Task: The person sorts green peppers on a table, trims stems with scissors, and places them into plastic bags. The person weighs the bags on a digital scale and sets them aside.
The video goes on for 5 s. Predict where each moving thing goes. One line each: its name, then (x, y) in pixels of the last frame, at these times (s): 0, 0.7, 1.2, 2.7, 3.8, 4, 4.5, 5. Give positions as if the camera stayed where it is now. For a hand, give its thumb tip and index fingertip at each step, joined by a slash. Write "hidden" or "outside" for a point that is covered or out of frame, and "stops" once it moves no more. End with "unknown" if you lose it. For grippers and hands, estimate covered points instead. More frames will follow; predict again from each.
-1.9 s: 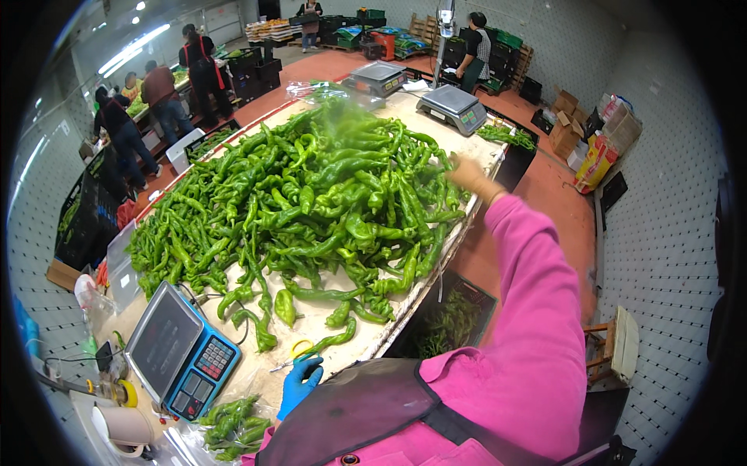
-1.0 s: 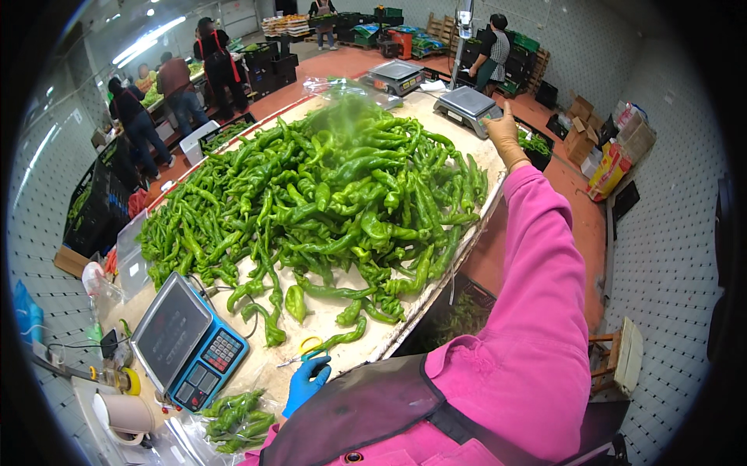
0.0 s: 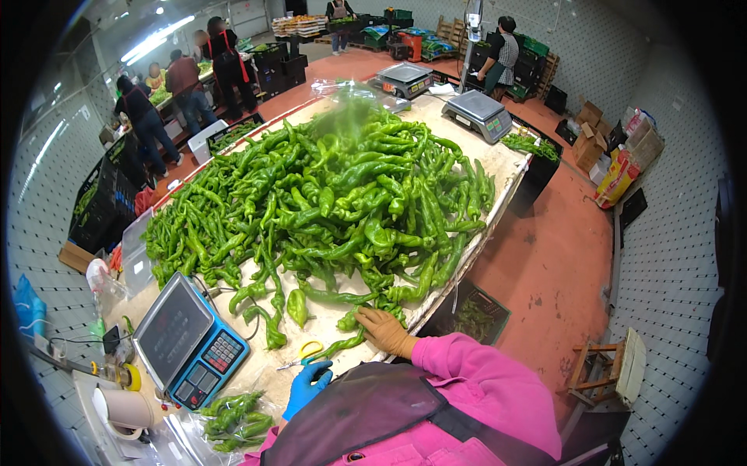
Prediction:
right hand: (367, 333)/(356, 314) (367, 333)/(353, 318) (348, 344)/(340, 328) (350, 343)/(342, 327) unknown

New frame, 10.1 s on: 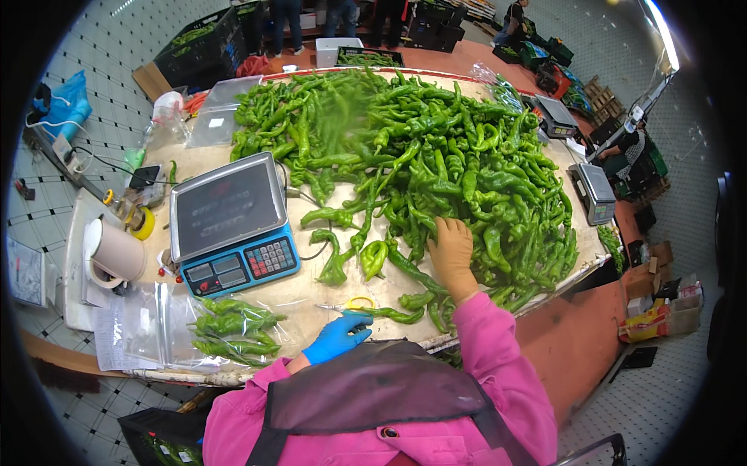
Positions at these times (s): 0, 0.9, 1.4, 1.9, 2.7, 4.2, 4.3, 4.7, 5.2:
long twisted green pepper: hidden (445, 254) (383, 303) (379, 307) (377, 314) (378, 309) (378, 310) (387, 306) (382, 296)
left hand: (369, 331)/(371, 322) (383, 309)/(391, 305) (348, 294)/(357, 281) (354, 298)/(361, 298) (354, 302)/(361, 301) (351, 302)/(362, 287) (351, 302)/(362, 288) (357, 302)/(368, 285) (360, 295)/(362, 282)
right hand: (432, 241)/(438, 221) (440, 267)/(446, 249) (405, 308)/(394, 298) (409, 305)/(387, 311) (578, 217)/(574, 203) (398, 328)/(403, 304) (398, 328)/(404, 305) (407, 323)/(416, 310) (407, 320)/(404, 317)

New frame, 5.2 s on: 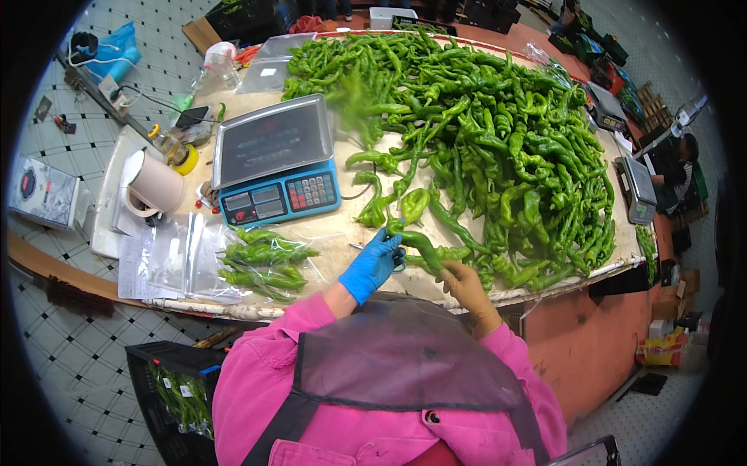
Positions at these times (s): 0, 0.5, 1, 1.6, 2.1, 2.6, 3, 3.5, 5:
long twisted green pepper: (418, 242) (417, 262) (407, 258) (409, 259) (422, 272) (419, 270) (420, 262) (416, 262) (399, 252)
long dark green pepper: (451, 223) (451, 223) (451, 223) (442, 225) (443, 266) (440, 265) (433, 247) (431, 237) (406, 240)
curved green pepper: (420, 262) hidden hidden hidden hidden hidden hidden hidden (449, 226)
left hand: (396, 237)/(400, 226) (406, 231)/(413, 222) (384, 231)/(390, 227) (404, 227)/(409, 220) (435, 243)/(441, 235) (422, 225)/(434, 223) (412, 221)/(424, 221) (402, 221)/(415, 218) (401, 227)/(404, 218)
right hand: (440, 272)/(437, 270) (440, 263)/(421, 279) (474, 231)/(473, 224) (453, 247)/(458, 227) (439, 228)/(448, 209) (488, 249)/(485, 245) (453, 265)/(448, 254) (448, 263)/(432, 251) (466, 242)/(463, 225)

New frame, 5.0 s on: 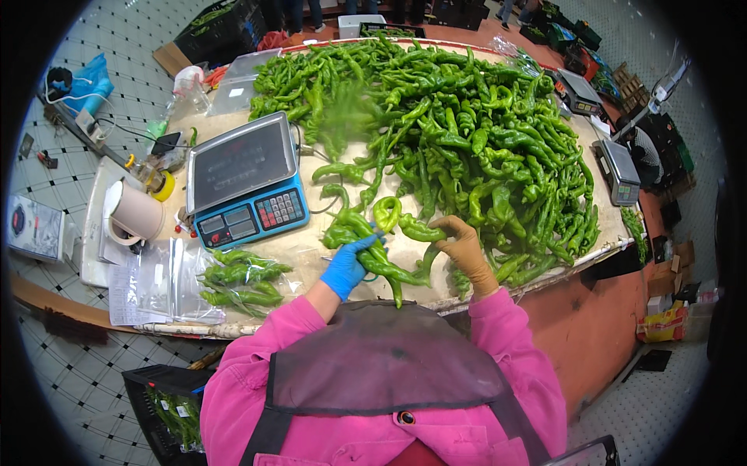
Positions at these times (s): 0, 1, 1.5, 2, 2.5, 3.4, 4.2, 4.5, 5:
long twisted green pepper: (371, 261) (386, 268) (383, 266) (382, 266) (387, 267) (393, 266) (384, 264) (378, 261) (375, 256)
long dark green pepper: (377, 248) (392, 248) (391, 256) (389, 255) (396, 262) (401, 257) (394, 261) (391, 256) (385, 253)
curved green pepper: (420, 231) (408, 242) (404, 242) (418, 230) (419, 231) (440, 248) (400, 240) (394, 240) (382, 234)
left hand: (370, 237)/(373, 227) (392, 235)/(399, 230) (383, 232)/(392, 232) (380, 230)/(393, 233) (387, 242)/(399, 239) (396, 246)/(403, 244) (383, 233)/(400, 231) (380, 231)/(390, 227) (373, 229)/(383, 227)
right hand: (436, 245)/(431, 228) (417, 251)/(419, 243) (414, 251)/(413, 240) (428, 238)/(425, 219) (430, 236)/(420, 231) (442, 240)/(419, 237) (391, 273)/(414, 217) (383, 282)/(416, 222) (382, 273)/(407, 219)

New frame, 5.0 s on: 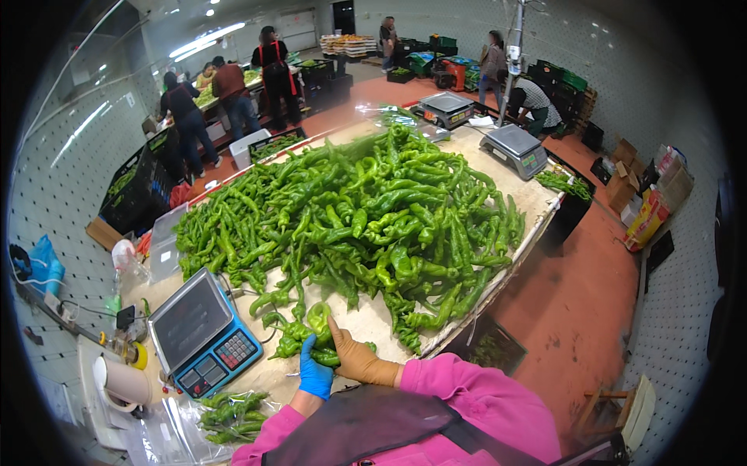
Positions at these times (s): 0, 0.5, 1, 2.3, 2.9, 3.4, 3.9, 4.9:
long twisted green pepper: (324, 356) (325, 358) (327, 359) (306, 398) (321, 383) (273, 400) (254, 416) hidden
long dark green pepper: (331, 351) (329, 351) (322, 349) (308, 383) (320, 373) (288, 385) hidden hidden
curved green pepper: (321, 337) (323, 342) (312, 342) (332, 371) (335, 364) (329, 372) hidden hidden
clear plastic bag of green peppers: (235, 417) (235, 417) (235, 417) (232, 423) (230, 423) (229, 427) stops
left hand: (312, 337)/(321, 331) (312, 340)/(320, 335) (324, 352)/(321, 341) (286, 406)/(264, 384) (291, 412)/(274, 387) (287, 410)/(263, 387) (283, 412)/(252, 392) (284, 413)/(257, 387)
right hand: (339, 367)/(332, 316) (343, 365)/(318, 323) (349, 364)/(315, 333) (324, 395)/(284, 384) (349, 382)/(312, 369) (307, 400)/(273, 393) (286, 409)/(262, 403) (255, 412)/(228, 418)

